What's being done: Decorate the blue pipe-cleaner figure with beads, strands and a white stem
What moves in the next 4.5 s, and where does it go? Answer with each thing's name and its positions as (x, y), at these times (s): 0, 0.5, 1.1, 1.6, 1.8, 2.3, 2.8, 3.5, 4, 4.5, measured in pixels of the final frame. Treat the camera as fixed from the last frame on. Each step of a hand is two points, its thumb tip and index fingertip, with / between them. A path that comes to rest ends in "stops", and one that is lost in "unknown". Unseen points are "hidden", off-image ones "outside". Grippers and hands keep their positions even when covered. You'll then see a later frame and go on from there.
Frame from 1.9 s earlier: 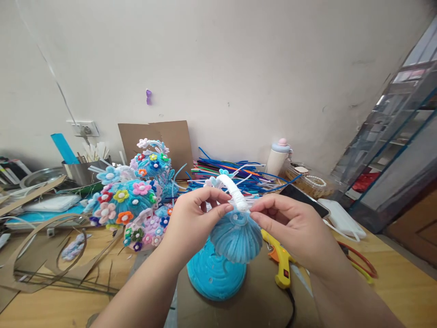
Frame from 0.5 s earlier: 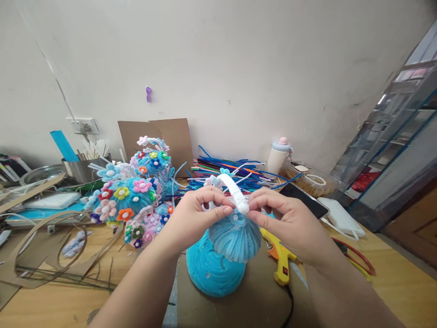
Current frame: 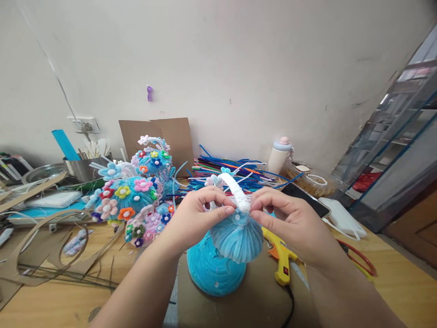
left hand: (235, 209)/(234, 213) (235, 205)/(233, 209) (236, 205)/(235, 210) (236, 204)/(235, 209) (237, 206)/(235, 211) (236, 208)/(235, 212) (237, 211)/(237, 214) (234, 207)/(235, 212) (226, 215)/(236, 219) outside
right hand: (249, 211)/(252, 215) (252, 208)/(254, 214) (251, 207)/(252, 210) (252, 206)/(252, 209) (251, 205)/(251, 208) (248, 208)/(249, 213) (248, 212)/(251, 216) (250, 209)/(252, 215) (266, 222)/(270, 230) outside

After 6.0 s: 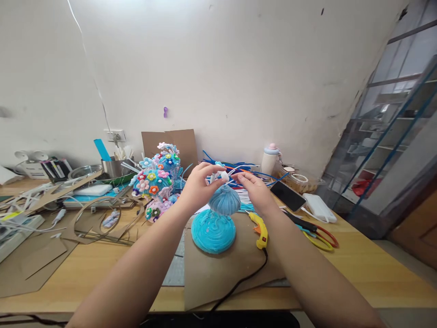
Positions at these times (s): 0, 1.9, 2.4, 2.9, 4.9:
blue pipe-cleaner figure with round base and white stem: (219, 211) (220, 216) (218, 220) (217, 222) (203, 212)
left hand: (227, 179)/(229, 171) (201, 230)/(196, 210) (198, 227)/(199, 207) (192, 223)/(189, 207) (193, 183)/(195, 180)

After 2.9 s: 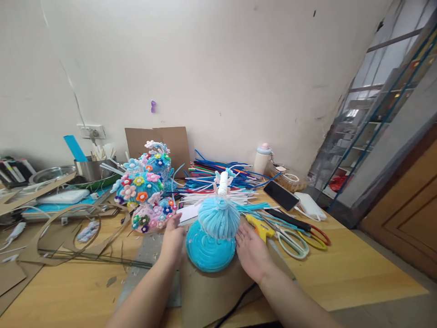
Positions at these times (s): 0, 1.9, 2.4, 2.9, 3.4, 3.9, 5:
blue pipe-cleaner figure with round base and white stem: (215, 228) (203, 222) stops
left hand: (187, 232)/(184, 213) (190, 188)/(193, 185) (200, 187)/(201, 188) (202, 186)/(201, 188) (202, 187)/(200, 189) (199, 188)/(200, 187) (204, 181)/(202, 182)
right hand: (242, 223)/(238, 223) (241, 214)/(231, 211) (208, 182)/(201, 182) (207, 183)/(199, 186) (207, 183)/(200, 186) (207, 183)/(201, 184) (208, 177)/(204, 178)

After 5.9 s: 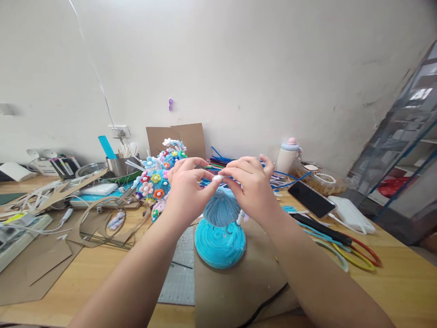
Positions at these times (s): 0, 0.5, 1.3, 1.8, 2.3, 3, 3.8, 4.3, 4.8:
blue pipe-cleaner figure with round base and white stem: (221, 221) (220, 221) (220, 225) (221, 224) (220, 222) (224, 221) (226, 222) (225, 221) (229, 225)
left hand: (219, 177)/(217, 182) (218, 180)/(215, 181) (156, 221)/(176, 209) (211, 260)/(210, 232) (210, 269)/(211, 237) (213, 274)/(211, 236) (209, 267)/(207, 237) (212, 268)/(208, 213) unknown
right hand: (222, 174)/(219, 176) (221, 177)/(218, 177) (243, 187)/(227, 180) unknown

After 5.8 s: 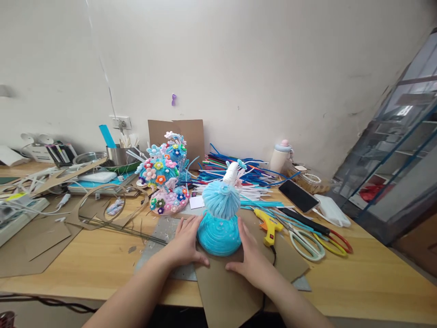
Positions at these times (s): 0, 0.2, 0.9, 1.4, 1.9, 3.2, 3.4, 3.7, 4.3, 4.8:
blue pipe-cleaner figure with round base and white stem: (221, 214) (226, 212) (230, 212) (231, 216) (232, 227) (234, 223) (230, 219) stops
left hand: (208, 266)/(205, 215) (209, 266)/(206, 213) (207, 266)/(208, 214) (207, 269)/(210, 217) (204, 268)/(212, 224) (202, 315)/(226, 311) (188, 289)/(207, 272) (202, 236)/(198, 223) (202, 236)/(198, 228) (202, 235)/(199, 228)
right hand: (230, 262)/(239, 217) (227, 263)/(237, 218) (230, 251)/(241, 217) (236, 257)/(243, 220) (243, 264)/(241, 231) (248, 270)/(249, 239) (244, 264)/(247, 230) (231, 256)/(239, 230) (230, 257)/(240, 229) (228, 259)/(237, 231)

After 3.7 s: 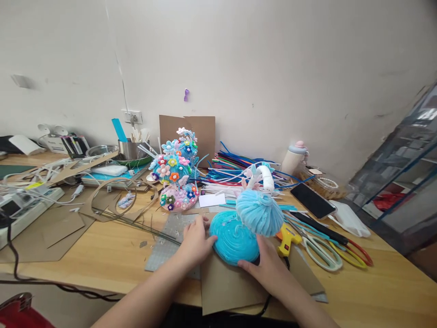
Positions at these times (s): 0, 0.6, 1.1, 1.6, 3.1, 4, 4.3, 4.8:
blue pipe-cleaner figure with round base and white stem: (244, 221) (243, 220) (241, 221) (240, 221) (259, 219) (256, 218) stops
left hand: (213, 236)/(209, 222) (213, 236)/(208, 227) (212, 235)/(209, 228) (209, 232)/(207, 226) (271, 186)/(273, 177) (268, 180)/(260, 179) (271, 178)/(261, 184) (268, 176)/(259, 182)
right hand: (242, 259)/(250, 232) (240, 260)/(251, 231) (240, 261)/(248, 233) (249, 266)/(251, 235) (273, 186)/(271, 190) (271, 185)/(269, 188) (271, 182)/(270, 187) (272, 178)/(270, 185)

